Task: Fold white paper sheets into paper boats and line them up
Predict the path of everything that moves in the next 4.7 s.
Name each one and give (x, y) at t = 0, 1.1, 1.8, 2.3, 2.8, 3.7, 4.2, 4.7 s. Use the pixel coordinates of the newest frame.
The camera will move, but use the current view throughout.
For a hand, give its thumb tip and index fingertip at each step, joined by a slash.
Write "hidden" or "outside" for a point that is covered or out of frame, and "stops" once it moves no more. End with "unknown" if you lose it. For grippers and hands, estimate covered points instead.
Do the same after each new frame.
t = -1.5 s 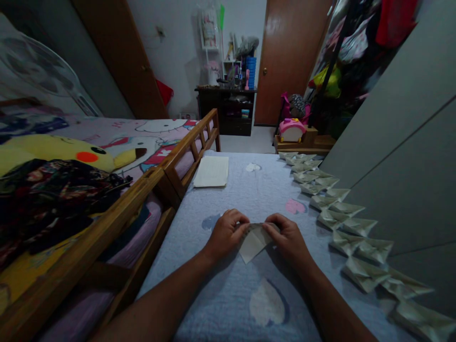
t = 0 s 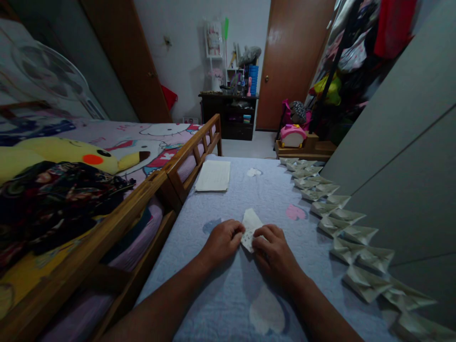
left hand: (242, 235)/(246, 236) (242, 235)/(242, 238) (247, 237)/(248, 240) (248, 241)/(250, 242) (240, 245)/(245, 243) (239, 248)/(247, 242) (241, 251)/(248, 243) (240, 249)/(243, 249)
right hand: (257, 249)/(251, 251) (258, 234)/(260, 241) (258, 234)/(260, 240) (258, 233)/(260, 239) (258, 234)/(260, 238) (258, 234)/(260, 239) (256, 235)/(255, 237) (251, 237)/(256, 234)

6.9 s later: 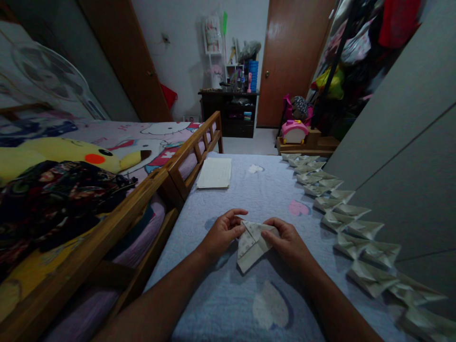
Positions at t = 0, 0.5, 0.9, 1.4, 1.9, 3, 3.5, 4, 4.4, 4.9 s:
left hand: (250, 228)/(248, 215) (250, 228)/(246, 215) (248, 235)/(253, 231) (254, 259)/(259, 233) (252, 254)/(258, 237) (251, 249)/(256, 238) (249, 243)/(253, 241) (247, 238)/(249, 244) (247, 236)/(246, 241) (243, 232)/(241, 236)
right hand: (261, 232)/(262, 231) (259, 235)/(259, 233) (266, 229)/(263, 233) (264, 242)/(255, 233) (259, 251)/(252, 226) (267, 247)/(256, 236) (268, 244)/(256, 237) (265, 240)/(262, 246) (266, 234)/(266, 242) (269, 232)/(269, 237)

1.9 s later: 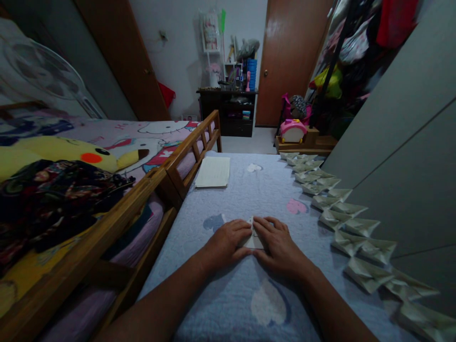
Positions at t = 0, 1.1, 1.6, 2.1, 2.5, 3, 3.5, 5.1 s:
left hand: (250, 252)/(256, 235) (249, 247)/(254, 236) (248, 241)/(251, 239) (245, 236)/(247, 243) (245, 235)/(244, 240) (241, 230)/(240, 235) (240, 231)/(239, 234) unknown
right hand: (258, 250)/(250, 225) (265, 245)/(255, 235) (266, 243)/(255, 236) (263, 239)/(260, 245) (264, 233)/(264, 241) (267, 230)/(267, 235) (269, 231)/(266, 229) (274, 233)/(270, 216)

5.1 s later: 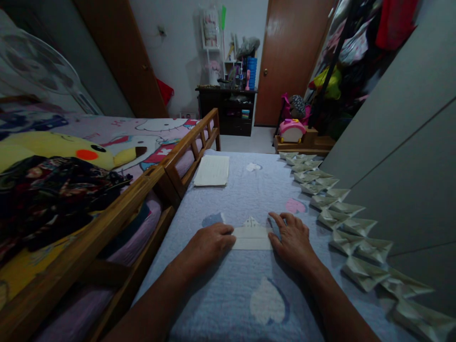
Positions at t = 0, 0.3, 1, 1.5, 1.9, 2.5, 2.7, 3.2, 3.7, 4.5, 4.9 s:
folded white paper sheet: (252, 237) (252, 236) (249, 234) (251, 235) (249, 235) (250, 235) (251, 226) (256, 229) (252, 225) stops
right hand: (273, 232)/(269, 215) (278, 233)/(270, 216) (255, 231)/(259, 211) (270, 233)/(264, 209) (270, 232)/(263, 221) (262, 230)/(262, 227) (257, 229)/(258, 218) (265, 231)/(263, 234) (266, 234)/(259, 232) (267, 229)/(265, 232) (273, 227)/(269, 230)

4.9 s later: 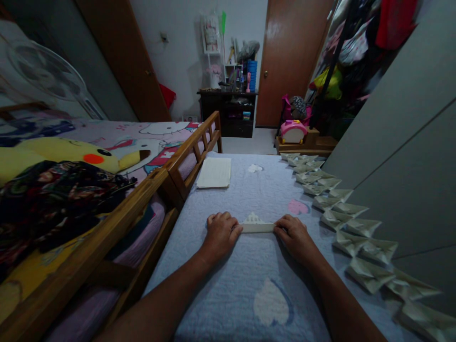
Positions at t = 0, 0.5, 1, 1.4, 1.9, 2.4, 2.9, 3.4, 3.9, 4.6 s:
left hand: (240, 226)/(238, 231) (241, 225)/(238, 229) (240, 224)/(237, 229) (238, 224)/(235, 228) (238, 225)/(235, 229) (238, 225)/(235, 229) (238, 225)/(235, 228) (238, 225)/(236, 227) (243, 230)/(250, 227) (244, 240)/(249, 233)
right hand: (276, 228)/(272, 231) (270, 226)/(269, 229) (270, 222)/(271, 228) (270, 222)/(271, 228) (270, 223)/(271, 228) (270, 222)/(271, 228) (270, 223)/(272, 227) (269, 223)/(272, 228) (270, 223)/(270, 222) (255, 227)/(264, 227)

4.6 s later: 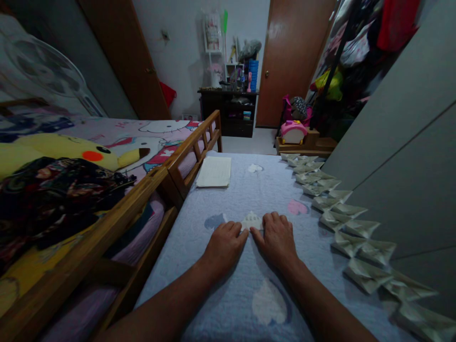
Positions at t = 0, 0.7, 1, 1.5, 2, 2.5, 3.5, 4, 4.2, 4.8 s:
left hand: (243, 239)/(248, 232) (234, 240)/(235, 242) (233, 239)/(235, 243) (240, 238)/(244, 233) (240, 241)/(239, 242) (237, 233)/(237, 236) (253, 237)/(249, 213) (256, 238)/(257, 227) (258, 237)/(258, 231) (256, 234)/(259, 230)
right hand: (254, 226)/(263, 226) (271, 226)/(274, 220) (278, 226)/(278, 218) (271, 228)/(264, 224) (260, 232)/(254, 231) (257, 229)/(255, 226) (261, 230)/(260, 236) (259, 232)/(259, 237) (256, 231)/(258, 234) (255, 229)/(260, 231)

